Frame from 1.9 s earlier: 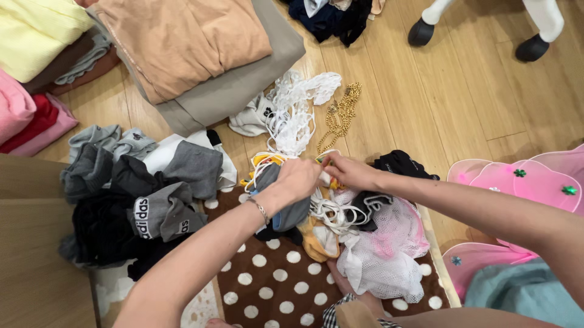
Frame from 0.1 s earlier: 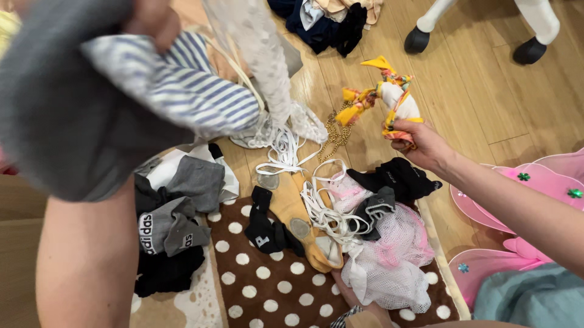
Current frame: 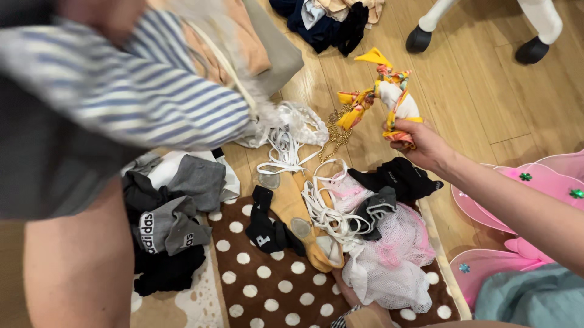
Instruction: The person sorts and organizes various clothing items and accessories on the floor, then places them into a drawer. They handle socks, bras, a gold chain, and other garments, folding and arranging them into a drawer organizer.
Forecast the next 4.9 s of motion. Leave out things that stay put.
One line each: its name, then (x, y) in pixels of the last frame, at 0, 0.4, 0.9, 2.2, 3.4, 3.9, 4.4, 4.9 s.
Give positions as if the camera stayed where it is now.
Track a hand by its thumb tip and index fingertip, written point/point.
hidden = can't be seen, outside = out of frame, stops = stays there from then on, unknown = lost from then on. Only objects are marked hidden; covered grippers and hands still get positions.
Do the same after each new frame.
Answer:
bunch of gray and blue-striped fabric pieces: (91, 100) (146, 150) (244, 162) outside outside outside stops
yellow floral and white garment: (388, 98) (390, 100) (359, 94) (24, 152) outside outside outside outside
white lace strip: (251, 91) (256, 121) (298, 148) stops
left hand: outside/(123, 13) (210, 87)/(202, 101) (253, 110)/(252, 118) outside outside outside outside outside
right hand: (394, 122)/(390, 121) (395, 117)/(392, 117) (367, 106)/(359, 114) (53, 169)/(59, 165) (22, 246)/(35, 235) outside/(6, 265) outside outside

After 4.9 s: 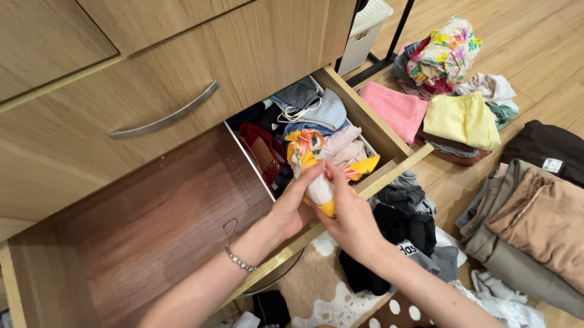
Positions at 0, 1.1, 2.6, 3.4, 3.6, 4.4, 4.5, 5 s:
bunch of gray and blue-striped fabric pieces: (297, 96) (297, 96) (297, 96) (297, 96) (297, 96) (297, 96) (315, 94) (309, 102)
yellow floral and white garment: (318, 169) (302, 65) (300, 78) (277, 84) (305, 61) (320, 52) stops
left hand: (319, 166)/(328, 160) (288, 90)/(293, 78) (291, 83)/(295, 86) (285, 82)/(282, 75) (297, 90)/(301, 72) (310, 92)/(303, 88) (321, 100)/(307, 92) (292, 113)/(301, 100)
right hand: (312, 207)/(328, 161) (311, 168)/(316, 148) (319, 161)/(329, 136) (319, 163)/(328, 140) (319, 163)/(327, 144) (319, 163)/(326, 149) stops

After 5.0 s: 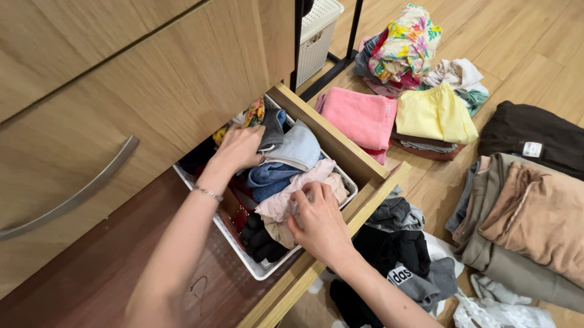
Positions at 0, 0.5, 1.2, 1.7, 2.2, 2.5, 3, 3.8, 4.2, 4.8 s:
bunch of gray and blue-striped fabric pieces: (271, 130) (284, 149) (274, 144) (277, 143) (265, 133) (281, 104) (306, 162) (307, 144) (267, 109) (269, 137)
yellow floral and white garment: (241, 121) (241, 121) (258, 119) (263, 118) (250, 170) stops
light blue fabric mask: (297, 147) (297, 147) (297, 147) (297, 147) (297, 147) (297, 147) hidden hidden (273, 118) hidden
left hand: (254, 148)/(261, 132) (263, 172)/(284, 154) (259, 132)/(271, 119) (268, 129)/(267, 111) (260, 135)/(258, 128) (265, 109)/(264, 101) (284, 201)/(297, 159) (297, 177)/(297, 142) (256, 133)/(260, 108) (306, 168)/(299, 132)
right hand: (289, 217)/(294, 198) (295, 212)/(310, 168) (293, 216)/(310, 170) (295, 215)/(310, 171) (293, 220)/(309, 174) (294, 221)/(308, 177) (294, 221)/(307, 195) (291, 222)/(302, 187) (294, 215)/(302, 189) (290, 231)/(297, 184)

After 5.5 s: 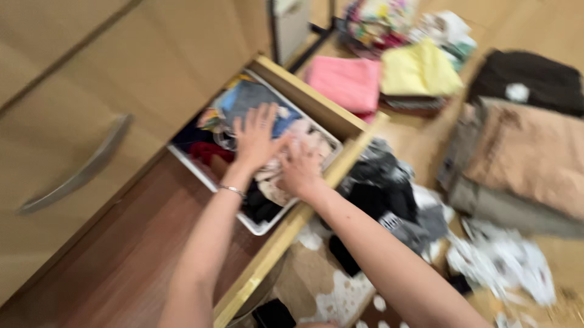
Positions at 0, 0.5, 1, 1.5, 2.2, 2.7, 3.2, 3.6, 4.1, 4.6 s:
white lace strip: (502, 261) (502, 261) (491, 223) (576, 232) outside outside outside outside outside outside
bundle of white shoelaces: hidden hidden hidden hidden outside outside outside outside outside (582, 263)
left hand: (289, 136)/(271, 104) (302, 129)/(291, 98) (492, 216)/(486, 215) outside outside outside outside outside outside outside
right hand: (280, 185)/(279, 150) (413, 195)/(414, 167) (528, 229)/(539, 217) outside outside outside outside outside outside outside

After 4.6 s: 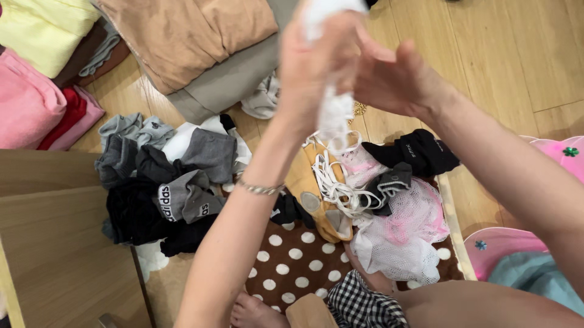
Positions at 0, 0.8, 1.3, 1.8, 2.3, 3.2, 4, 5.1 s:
white lace strip: (330, 55) (400, 68) (408, 84) (369, 124) (367, 127) (378, 112) (391, 98) (412, 97)
bundle of white shoelaces: (304, 125) (311, 130) (302, 105) (307, 93) (294, 89) (246, 109) (309, 112) (175, 123)
left hand: (358, 26)/(359, 19) (298, 121)/(300, 116) (289, 86)/(305, 73) (275, 55)/(314, 47) (253, 69)/(282, 57) (219, 92)/(229, 96) (287, 134)/(292, 137) (102, 77)/(112, 80)
right hand: (358, 60)/(321, 45) (412, 57)/(405, 66) (404, 70)/(401, 63) (333, 126)/(331, 119) (334, 117)/(332, 119) (356, 91)/(352, 90) (361, 74)/(360, 69) (393, 67)/(390, 67)

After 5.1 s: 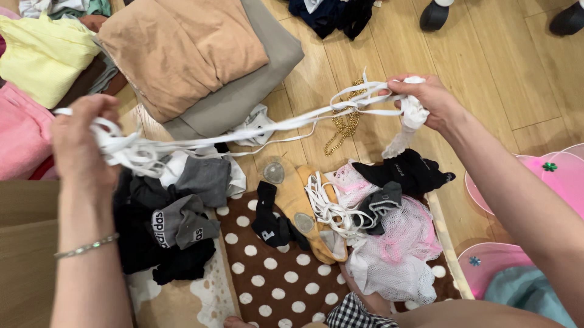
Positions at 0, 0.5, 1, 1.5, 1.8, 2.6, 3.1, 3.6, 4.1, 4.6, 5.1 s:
white lace strip: (411, 114) (419, 113) (381, 127) (373, 133) (388, 134) (355, 146) (378, 113) (365, 142) (362, 121) (342, 155) (337, 165)
bundle of white shoelaces: (173, 146) (100, 165) (234, 105) (324, 101) (320, 107) (317, 68) (306, 80) (261, 62) (317, 149) (297, 94) (293, 106)
left hand: (103, 102)/(113, 104) (51, 119)/(55, 119) (214, 2)/(226, 19) (356, 20)/(353, 22) (352, 104)/(340, 47) (354, 42)/(349, 46) (328, 93)/(328, 89) (266, 32)/(289, 66) (318, 131)/(317, 135) (296, 115)/(281, 90) (289, 117)/(275, 108)
right hand: (391, 85)/(388, 84) (409, 81)/(403, 86) (339, 101)/(335, 115) (336, 89)/(322, 79) (344, 121)/(328, 105) (316, 136)/(314, 125) (341, 91)/(335, 84) (327, 126)/(323, 128) (330, 110)/(331, 107) (310, 141)/(308, 142) (314, 162)/(317, 158)

